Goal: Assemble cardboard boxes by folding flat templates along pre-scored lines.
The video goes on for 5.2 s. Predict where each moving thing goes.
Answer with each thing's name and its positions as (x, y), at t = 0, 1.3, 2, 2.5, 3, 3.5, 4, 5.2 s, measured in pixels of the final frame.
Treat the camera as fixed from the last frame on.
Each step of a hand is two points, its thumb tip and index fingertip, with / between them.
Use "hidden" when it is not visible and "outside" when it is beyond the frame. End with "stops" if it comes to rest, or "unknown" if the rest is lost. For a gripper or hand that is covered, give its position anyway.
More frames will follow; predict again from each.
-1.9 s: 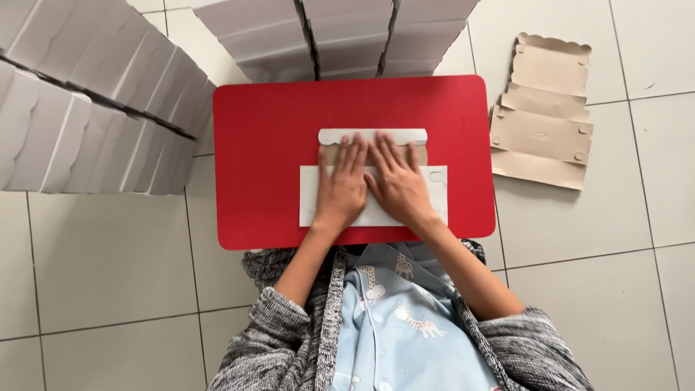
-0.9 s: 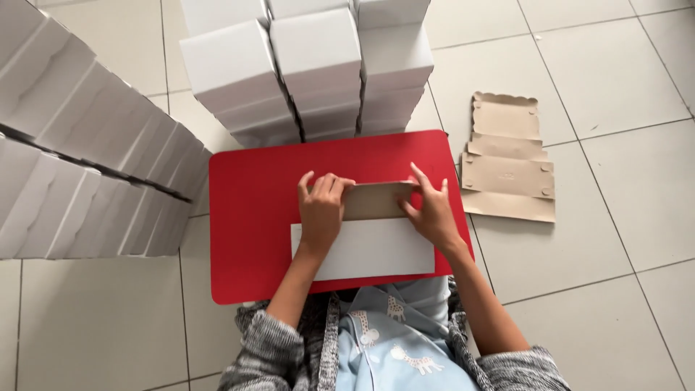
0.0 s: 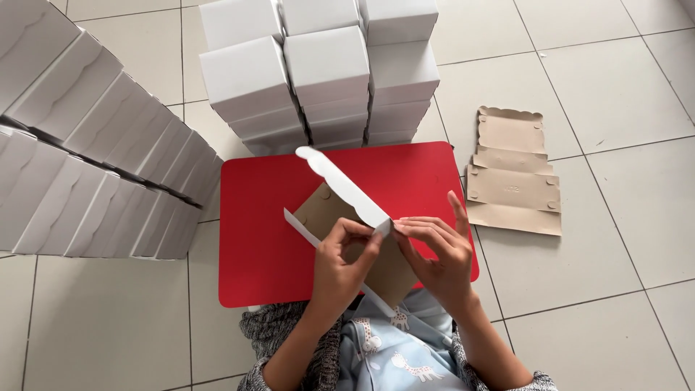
white and brown cardboard box template: (350, 226) (334, 226) (346, 251) (344, 225) (336, 232) (339, 226) (354, 230) (332, 213)
left hand: (383, 239)/(373, 237) (375, 255)/(374, 248) (303, 296)/(277, 229) (357, 276)/(356, 264) (367, 289)/(361, 258) (365, 291)/(368, 258) (372, 284)/(362, 244) (335, 263)/(339, 247)
right hand: (395, 232)/(396, 232) (368, 252)/(384, 253) (410, 225)/(413, 223) (380, 267)/(375, 261) (370, 259)/(370, 257) (375, 261)/(367, 256) (377, 251)/(371, 249) (348, 281)/(337, 267)

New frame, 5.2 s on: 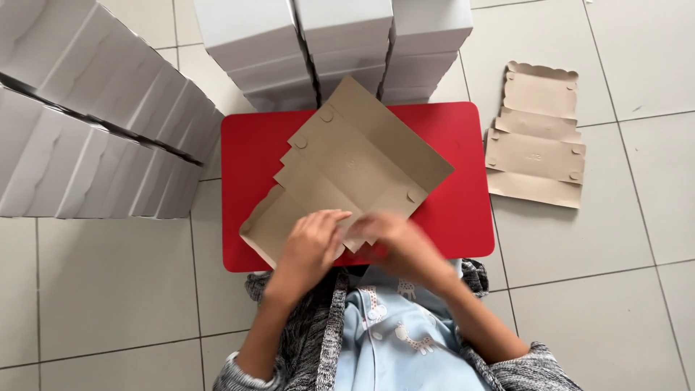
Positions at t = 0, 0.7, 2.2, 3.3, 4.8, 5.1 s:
white and brown cardboard box template: (342, 179) (339, 180) (289, 199) (303, 207) stops
left hand: (344, 233)/(349, 216) (352, 231)/(364, 211) (330, 239)/(327, 241) (353, 252)/(359, 240) (358, 230)/(357, 222) (355, 235)/(359, 225)
right hand: (358, 252)/(347, 238) (434, 151)/(433, 167) (359, 248)/(360, 224) (364, 243)/(371, 251) (372, 233)/(372, 233) (369, 234)/(373, 237)

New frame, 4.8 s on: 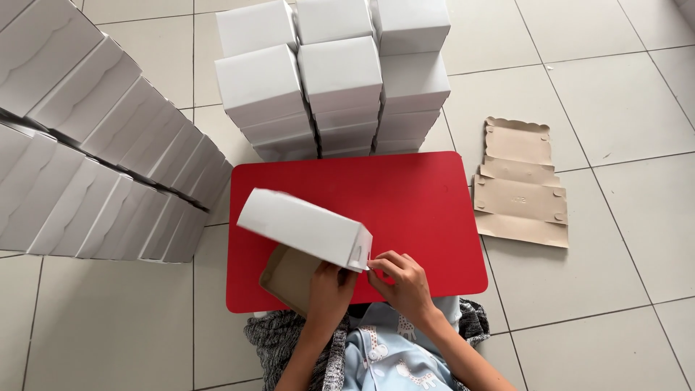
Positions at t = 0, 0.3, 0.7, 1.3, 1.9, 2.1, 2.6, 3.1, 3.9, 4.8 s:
white and brown cardboard box template: (306, 241) (305, 242) (309, 236) (315, 238) (357, 252) (355, 241) (357, 241) (360, 244) (351, 245) (346, 251)
left hand: (357, 267)/(356, 258) (354, 270)/(358, 261) (354, 270)/(358, 268) (354, 289)/(360, 268) (358, 278)/(378, 263) (356, 284)/(379, 251) (395, 277)/(392, 271) (371, 268)/(370, 272) (350, 240)/(357, 238) (353, 245)/(350, 234)
right hand: (369, 268)/(370, 268) (367, 268)/(371, 272) (366, 270)/(372, 273) (358, 280)/(373, 276) (407, 292)/(393, 219) (413, 281)/(405, 214) (419, 235)/(412, 210) (398, 240)/(404, 215) (365, 282)/(365, 219) (361, 239)/(362, 235)

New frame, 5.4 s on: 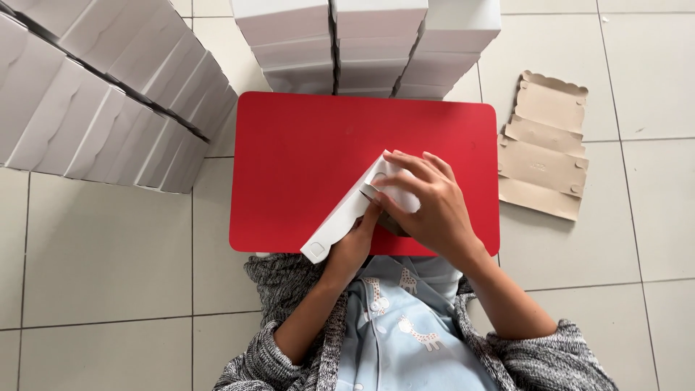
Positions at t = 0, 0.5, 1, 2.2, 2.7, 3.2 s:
white and brown cardboard box template: (367, 201) (368, 197) (371, 192) (370, 187) stops
left hand: (374, 196)/(374, 186) (410, 236)/(407, 222) (410, 231)/(410, 225) (399, 209)/(395, 186) (402, 211)/(399, 193) (395, 211)/(393, 200)
right hand: (378, 195)/(376, 187) (375, 204)/(370, 177) (379, 190)/(380, 165) (411, 197)/(414, 198) (409, 200)/(412, 203) (405, 209)/(402, 206)

